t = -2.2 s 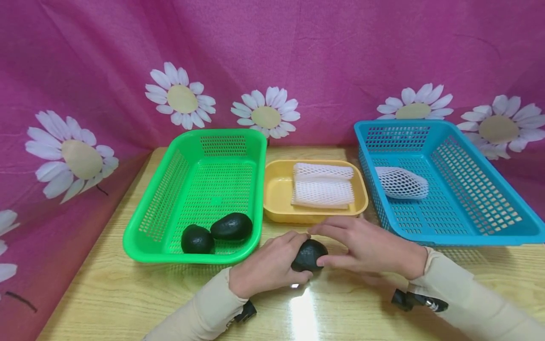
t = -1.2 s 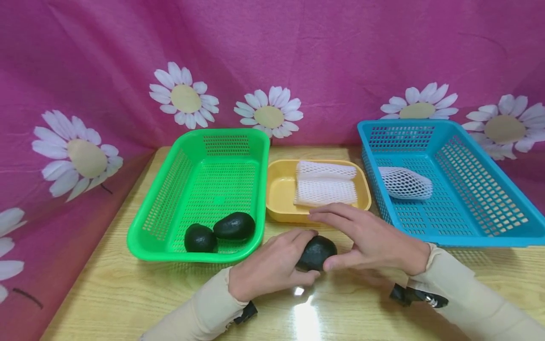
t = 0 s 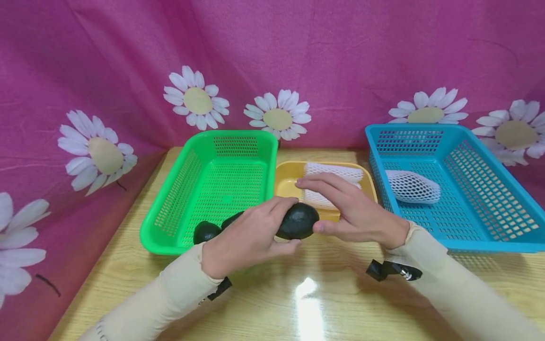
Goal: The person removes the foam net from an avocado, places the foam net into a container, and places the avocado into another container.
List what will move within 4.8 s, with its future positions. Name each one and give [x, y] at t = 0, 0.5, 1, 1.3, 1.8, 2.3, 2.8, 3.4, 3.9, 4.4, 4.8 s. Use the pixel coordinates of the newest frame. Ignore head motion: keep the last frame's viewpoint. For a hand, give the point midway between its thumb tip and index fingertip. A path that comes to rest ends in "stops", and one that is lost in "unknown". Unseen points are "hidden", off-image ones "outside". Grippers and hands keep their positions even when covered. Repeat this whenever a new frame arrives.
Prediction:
dark green avocado: [296, 221] [266, 210] [239, 207] [229, 205] [221, 203] [220, 207] [222, 210] [229, 213] stops
left hand: [301, 222] [273, 210] [247, 205] [237, 203] [229, 203] [229, 206] [228, 208] [226, 204] [232, 199] [244, 190] [257, 188]
right hand: [304, 205] [279, 197] [257, 194] [249, 193] [239, 193] [236, 195] [235, 196] [247, 188] [268, 180] [298, 173] [322, 169]

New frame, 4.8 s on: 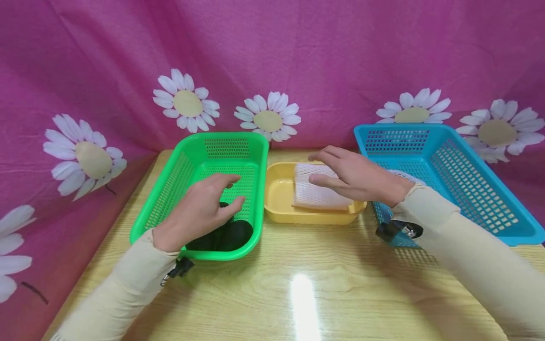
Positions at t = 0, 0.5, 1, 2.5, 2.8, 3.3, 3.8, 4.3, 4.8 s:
white foam net sleeve: [405, 177] [405, 177] [405, 177] [405, 177] [405, 177] [388, 181] [388, 182] [391, 183] [396, 176]
left hand: [247, 189] [266, 185] [293, 178] [354, 187] [359, 188] [367, 190] [370, 194] [375, 194] [375, 194]
right hand: [311, 169] [341, 165] [361, 160] [379, 175] [378, 179] [376, 185] [379, 187] [382, 190] [385, 180]

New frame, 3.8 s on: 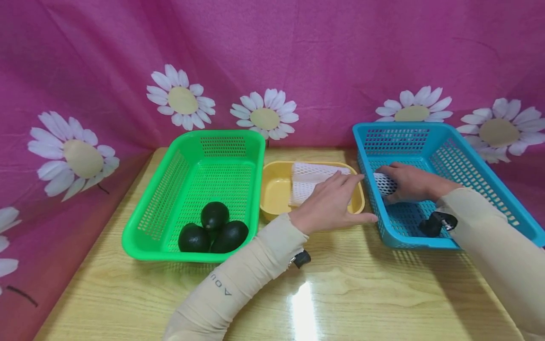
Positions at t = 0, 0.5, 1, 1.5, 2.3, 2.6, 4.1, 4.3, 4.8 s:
dark green avocado: [391, 185] [393, 187] [398, 180] [398, 172] [386, 178] [373, 185] [328, 233] [324, 236] [317, 247]
white foam net sleeve: [387, 185] [390, 186] [396, 179] [395, 175] [377, 194] [352, 208] [307, 238] [304, 238] [301, 243]
left hand: [368, 195] [373, 195] [374, 195] [364, 196] [351, 197] [344, 197] [318, 228] [316, 229] [313, 239]
right hand: [377, 187] [381, 190] [384, 181] [388, 176] [373, 183] [359, 189] [321, 231] [321, 235] [317, 246]

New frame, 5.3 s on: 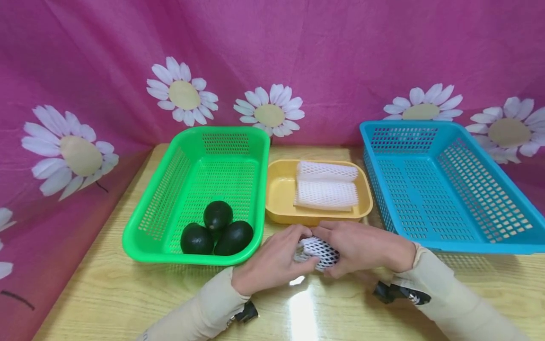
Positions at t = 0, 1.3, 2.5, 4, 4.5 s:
dark green avocado: [324, 254] [331, 251] [335, 253] [322, 257] [321, 256]
right hand: [319, 252] [327, 250] [331, 250] [321, 256] [327, 253]

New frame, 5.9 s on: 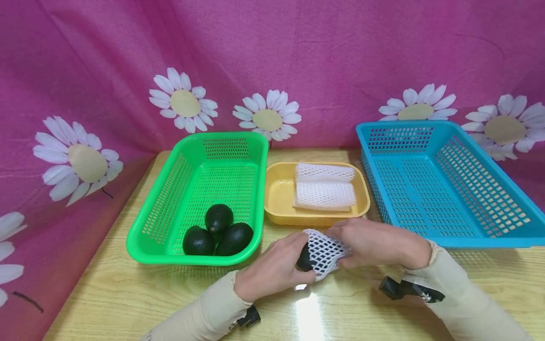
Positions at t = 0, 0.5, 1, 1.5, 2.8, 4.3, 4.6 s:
white foam net sleeve: [327, 253] [327, 251] [328, 249] [333, 247] [330, 250] [343, 233] [344, 230]
right hand: [335, 252] [335, 250] [337, 244] [345, 240] [332, 248] [344, 222] [346, 219]

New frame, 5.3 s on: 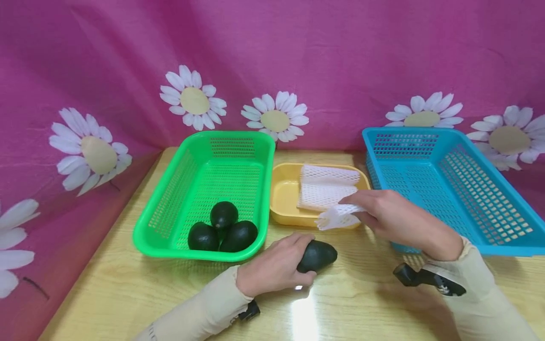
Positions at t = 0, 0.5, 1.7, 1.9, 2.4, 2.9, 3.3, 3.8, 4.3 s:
white foam net sleeve: [340, 217] [337, 190] [320, 197] [320, 198] [319, 199] [326, 200] stops
right hand: [346, 210] [341, 191] [327, 200] [325, 202] [322, 202] [326, 196] [329, 188] [332, 186] [328, 188]

